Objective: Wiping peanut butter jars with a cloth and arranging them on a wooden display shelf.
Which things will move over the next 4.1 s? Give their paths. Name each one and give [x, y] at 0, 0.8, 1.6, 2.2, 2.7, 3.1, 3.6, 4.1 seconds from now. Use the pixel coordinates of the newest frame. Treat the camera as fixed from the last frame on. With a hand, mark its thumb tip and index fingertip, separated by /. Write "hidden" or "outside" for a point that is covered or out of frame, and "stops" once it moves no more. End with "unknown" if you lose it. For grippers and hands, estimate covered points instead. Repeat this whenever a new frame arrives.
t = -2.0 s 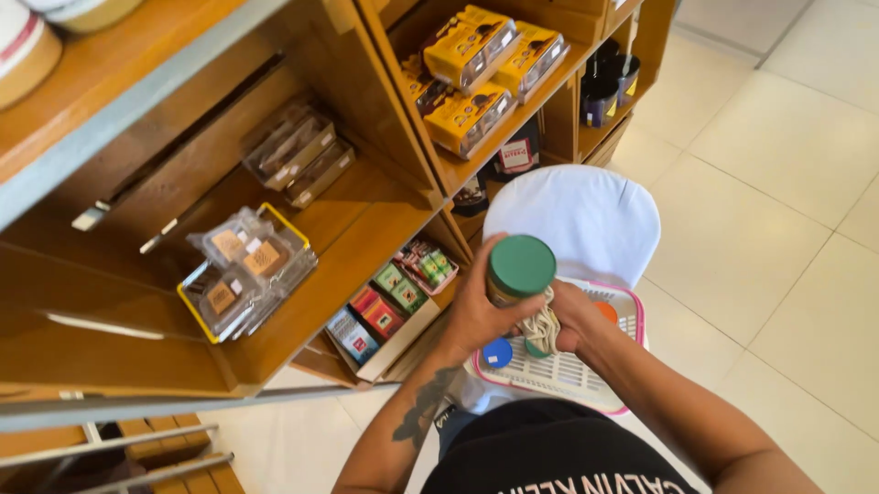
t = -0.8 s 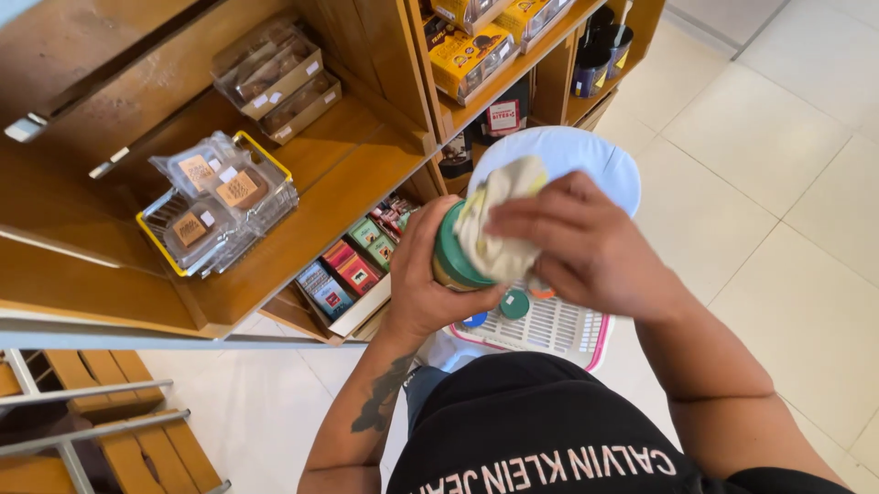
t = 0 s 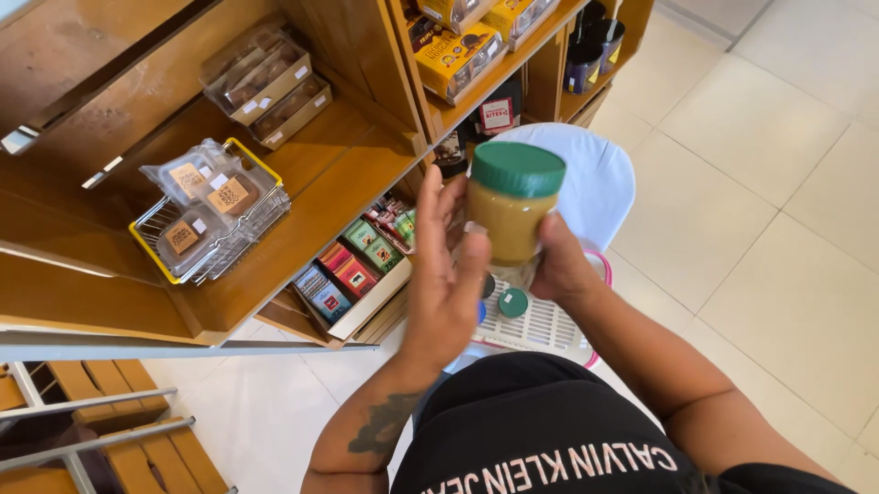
green-lidded peanut butter jar: [512, 200] [563, 219] [558, 227] [558, 236] [553, 242] [538, 228] [495, 238] [466, 240]
white and yellow cloth: [511, 266] [483, 203] [488, 207] [486, 227] [478, 212] [482, 197] [546, 230] [599, 176]
left hand: [488, 234]/[438, 162] [521, 254]/[504, 217] [541, 272]/[502, 210] [538, 284]/[501, 216] [499, 260]/[497, 225] [479, 233]/[492, 198] [555, 278]/[465, 197] [519, 276]/[447, 200]
right hand: [559, 219]/[495, 188] [629, 247]/[542, 202] [597, 267]/[541, 210] [604, 284]/[545, 202] [575, 292]/[538, 217] [548, 270]/[531, 207] [481, 294]/[510, 201] [599, 189]/[630, 127]

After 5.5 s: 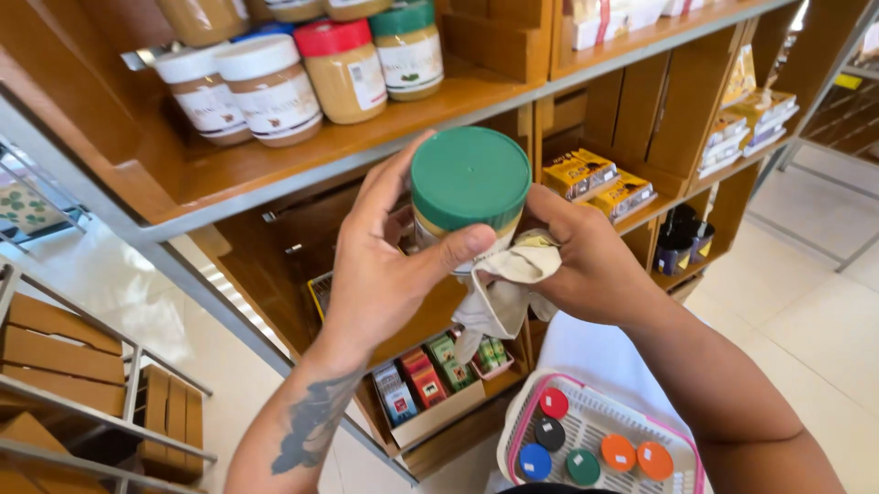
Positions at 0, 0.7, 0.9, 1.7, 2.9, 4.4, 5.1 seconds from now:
green-lidded peanut butter jar: [468, 196] outside outside outside hidden hidden hidden
white and yellow cloth: [503, 288] [360, 127] [358, 112] [345, 130] [620, 411] [601, 470] [606, 442]
blue-lidded peanut butter jar: [534, 461] hidden hidden hidden hidden [551, 480] [586, 471]
left hand: [486, 243]/[436, 139] outside outside outside [596, 390]/[604, 390] outside/[546, 450] [593, 491]/[583, 439]
right hand: [494, 273]/[495, 229] [354, 66]/outside [340, 61]/outside [328, 88]/[306, 21] [627, 413]/[622, 385] [606, 481]/[606, 463] [628, 470]/[620, 438]

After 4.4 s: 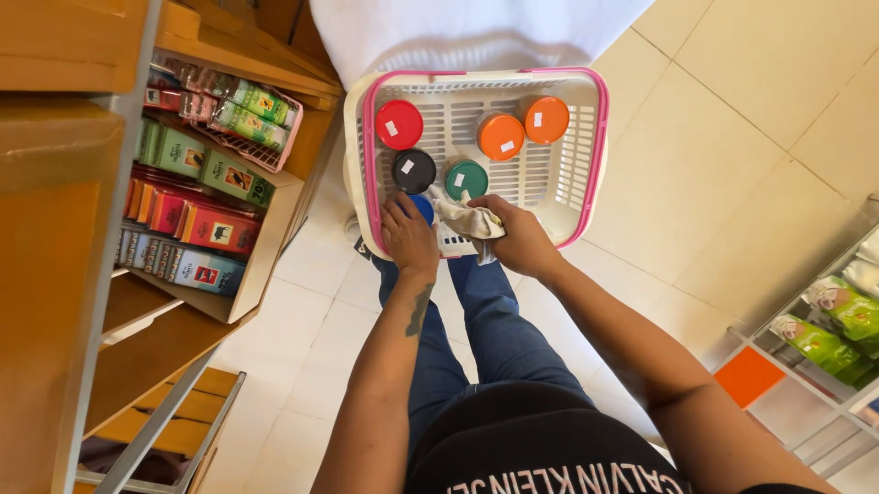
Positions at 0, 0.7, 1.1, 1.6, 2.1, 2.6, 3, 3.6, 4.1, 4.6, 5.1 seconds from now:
white and yellow cloth: [464, 220] [454, 178] [480, 184] [459, 212] [385, 283] [248, 407] [344, 357] [403, 211] [303, 416] outside hidden
blue-lidded peanut butter jar: [419, 210] [448, 218] [434, 229] [335, 257] [323, 362] [289, 396] [103, 461] [317, 339] [170, 341] outside hidden
left hand: [432, 227]/[397, 194] [465, 242]/[426, 191] [466, 260]/[384, 175] [362, 292]/[289, 206] [401, 373]/[251, 291] [362, 374]/[229, 333] [269, 440]/outside [355, 425]/[230, 269] [283, 355]/[103, 292] outside unknown
right hand: [475, 232]/[465, 204] [492, 193]/[469, 163] [456, 177]/[453, 172] [485, 276]/[463, 210] [393, 273]/[333, 206] [299, 440]/[230, 443] [363, 347]/[296, 309] [383, 192]/[359, 244] [311, 456]/[210, 451] outside unknown

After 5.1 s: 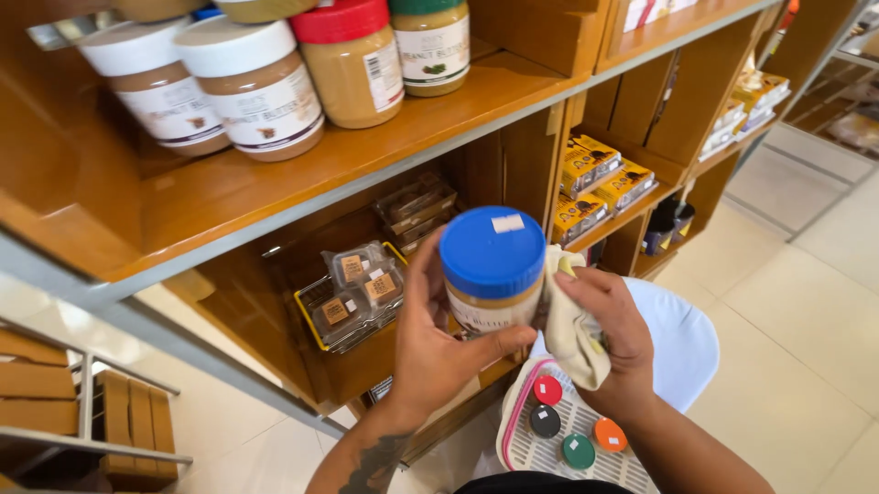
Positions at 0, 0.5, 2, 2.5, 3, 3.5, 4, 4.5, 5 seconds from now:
white and yellow cloth: [571, 322] [457, 242] [438, 78] [431, 83] [471, 144] [515, 266] [579, 324] [605, 420] [617, 436]
blue-lidded peanut butter jar: [493, 272] [326, 178] outside outside outside outside hidden hidden hidden
left hand: [524, 340]/[450, 233] [380, 262]/[220, 129] [161, 4]/outside [183, 22]/outside [228, 106]/[17, 22] [498, 296]/[457, 230] [561, 336]/[556, 296] [590, 429]/[595, 401] [578, 445]/[567, 407]
right hand: [544, 334]/[559, 282] [429, 255]/[428, 178] [451, 51]/outside [432, 57]/outside [487, 130]/[473, 79] [523, 259]/[501, 223] [571, 324]/[559, 294] [606, 432]/[602, 404] [620, 441]/[619, 420]

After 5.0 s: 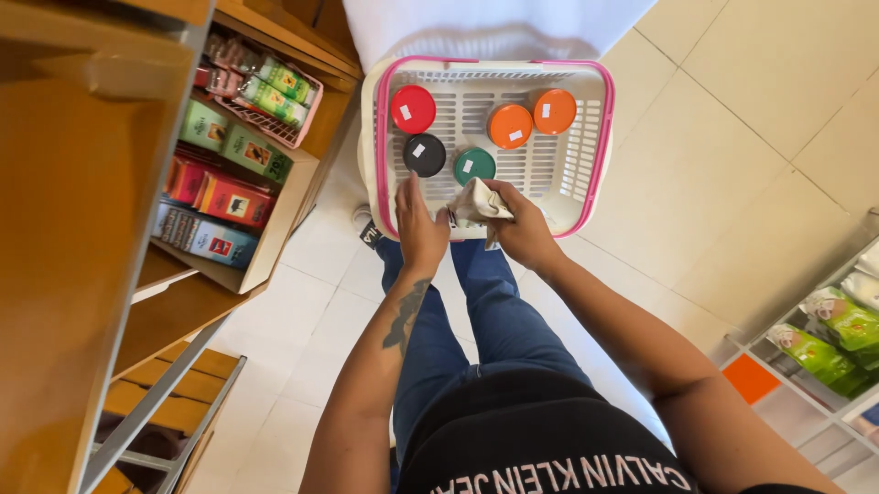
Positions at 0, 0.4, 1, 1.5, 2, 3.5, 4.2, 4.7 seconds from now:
white and yellow cloth: [479, 206] [488, 202] [464, 199] [429, 180] [483, 199] outside hidden hidden
black-lidded peanut butter jar: [424, 155] [431, 164] [428, 196] [381, 172] [391, 159] [266, 327] hidden hidden
left hand: [444, 214]/[416, 175] [450, 179]/[409, 143] [451, 219]/[410, 171] [418, 242]/[349, 172] [415, 340]/[272, 165] outside unknown
right hand: [483, 213]/[477, 181] [496, 208]/[491, 178] [466, 239]/[458, 191] [447, 227]/[421, 177] [461, 151]/[423, 170] outside unknown

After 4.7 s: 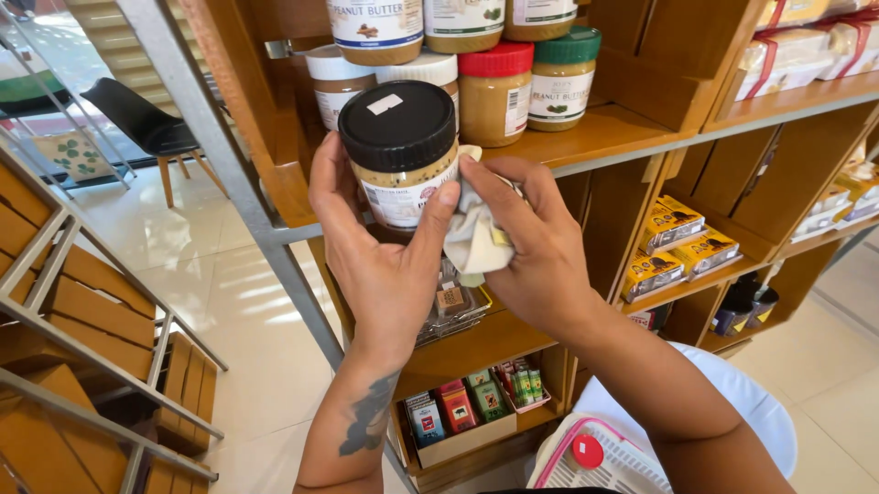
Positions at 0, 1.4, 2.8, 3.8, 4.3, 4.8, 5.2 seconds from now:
white and yellow cloth: [479, 226] [430, 197] [690, 314] outside outside [677, 454] [678, 416]
black-lidded peanut butter jar: [402, 155] [353, 120] [524, 108] hidden hidden hidden hidden
green-lidded jar with price sticker: outside outside outside outside outside [658, 478] [651, 437]
left hand: [450, 191]/[339, 139] [393, 194]/[365, 154] [667, 335]/[683, 298] outside/[632, 488] outside/[639, 488] outside/[658, 449] [658, 465]/[655, 402]
right hand: [471, 236]/[465, 165] [441, 234]/[396, 157] [678, 342]/[690, 269] outside outside [696, 483]/[692, 463] [696, 434]/[682, 425]

